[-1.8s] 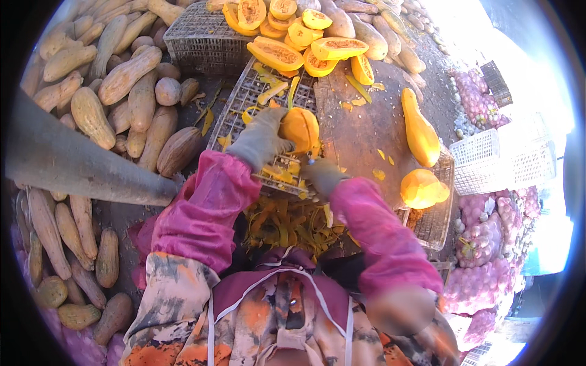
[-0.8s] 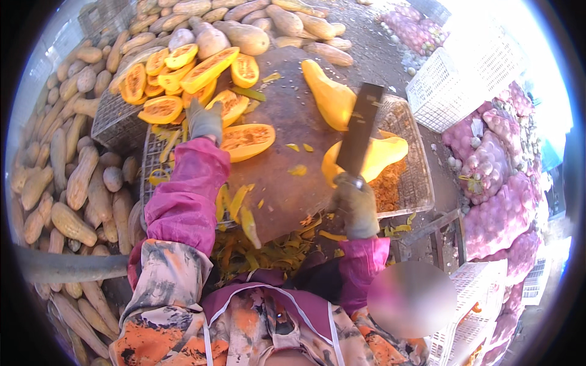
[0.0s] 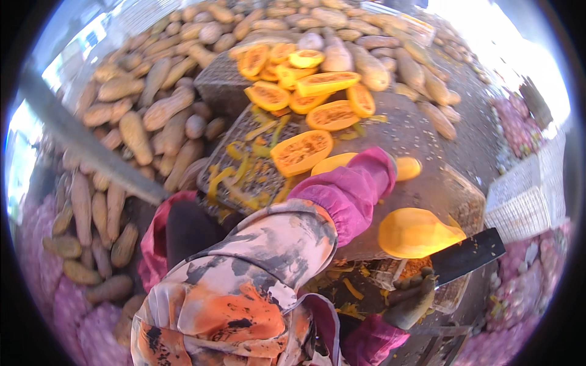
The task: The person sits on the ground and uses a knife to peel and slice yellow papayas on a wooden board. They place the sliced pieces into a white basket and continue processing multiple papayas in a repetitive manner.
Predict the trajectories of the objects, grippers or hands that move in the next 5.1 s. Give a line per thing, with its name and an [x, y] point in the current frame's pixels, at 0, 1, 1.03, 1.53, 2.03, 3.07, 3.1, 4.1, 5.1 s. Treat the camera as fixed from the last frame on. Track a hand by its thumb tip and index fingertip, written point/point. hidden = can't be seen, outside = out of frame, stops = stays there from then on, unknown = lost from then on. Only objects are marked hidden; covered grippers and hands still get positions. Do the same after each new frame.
cleaver: [467, 256] [338, 204] [337, 204] [344, 192] [361, 211] [355, 168] [360, 165] [328, 165] [328, 165]
long peeled papaya: [357, 167] [256, 188] [256, 188] [260, 191] [266, 174] [260, 169] [260, 169] [261, 174] [261, 174]
small papaya chunk: hidden hidden hidden hidden hidden [358, 202] [358, 202] [369, 199] [429, 356]
thick papaya chunk: hidden hidden hidden hidden hidden [318, 189] [318, 189] [368, 187] [405, 365]
left hand: [405, 189]/[407, 176] [315, 215]/[317, 196] [315, 214]/[316, 196] [316, 216]/[316, 195] [300, 196]/[305, 174] [298, 200]/[300, 170] [297, 201]/[299, 171] [364, 192]/[377, 172] outside
right hand: [431, 279]/[425, 271] [317, 245]/[323, 251] [316, 246]/[322, 252] [340, 221]/[328, 235] [343, 247]/[330, 253] [335, 203]/[327, 212] [329, 204]/[323, 212] [351, 203]/[366, 199] outside/[430, 357]

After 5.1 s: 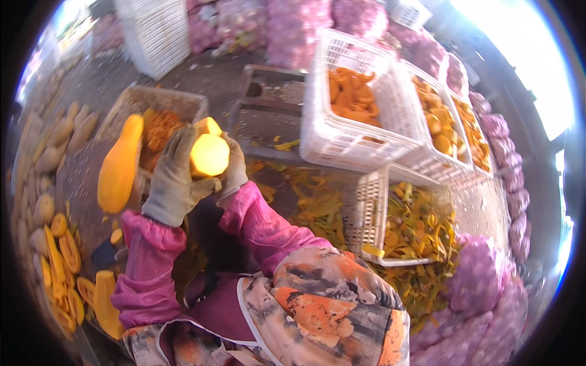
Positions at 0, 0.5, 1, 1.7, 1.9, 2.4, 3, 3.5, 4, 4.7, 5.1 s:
cleaver: [103, 254] [109, 249] [115, 244] [96, 240] [105, 256] [88, 261] [85, 262] [132, 272] [127, 270] [121, 268] [97, 185]
long peeled papaya: [108, 304] [108, 304] [119, 293] [102, 311] [99, 309] [93, 296] [97, 294] [92, 295] [95, 302] [139, 334] [101, 309]
long papaya half: hidden hidden hidden hidden hidden hidden hidden hidden [96, 240] [108, 230] [108, 230]
left hand: [214, 182]/[189, 129] [83, 219]/[73, 208] [116, 322]/[115, 324] [88, 320]/[87, 318] [83, 302]/[73, 303] [101, 295]/[78, 300] [107, 302]/[83, 302] [106, 303]/[82, 309] [104, 305]/[82, 312] [145, 359]/[146, 355] [120, 333]/[117, 327]
right hand: [225, 129]/[205, 127] [408, 48]/[400, 45] [136, 258]/[127, 243] [108, 278]/[109, 277] [118, 288]/[120, 288] [119, 298]/[118, 293] [110, 299]/[113, 293] [133, 297]/[135, 295] [137, 303]/[141, 295] [137, 272]/[137, 264] [110, 225]/[113, 224]

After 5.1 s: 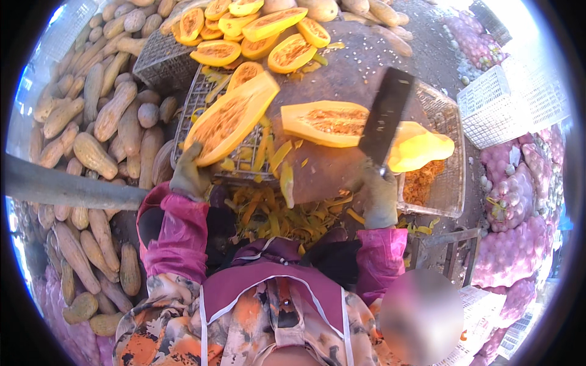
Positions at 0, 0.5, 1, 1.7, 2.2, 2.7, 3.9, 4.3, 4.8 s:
cleaver: [386, 114] [481, 172] [481, 191] [469, 172] [361, 150] [366, 141] [387, 140] [414, 94] [342, 107]
long peeled papaya: [231, 119] [342, 50] [351, 33] stops
long papaya half: [327, 124] [327, 124] [334, 78] [326, 63] stops
pear-shaped peeled papaya: [417, 146] [417, 146] [417, 146] [336, 142] [285, 143] [289, 144] [293, 107] [295, 113] [297, 116]
left hand: [204, 145]/[209, 136] [337, 50]/[330, 54] [346, 102]/[349, 76] [345, 160]/[364, 130] [339, 161]/[338, 132] [336, 160]/[336, 132] [317, 124]/[323, 92] [298, 110]/[295, 90] [300, 105]/[297, 91]
right hand: [365, 163]/[363, 164] [457, 185]/[448, 180] [457, 198]/[446, 193] [433, 192]/[430, 192] [352, 192]/[353, 196] [365, 182]/[362, 186] [368, 182]/[360, 189] [390, 158]/[384, 153] [348, 136]/[342, 153]

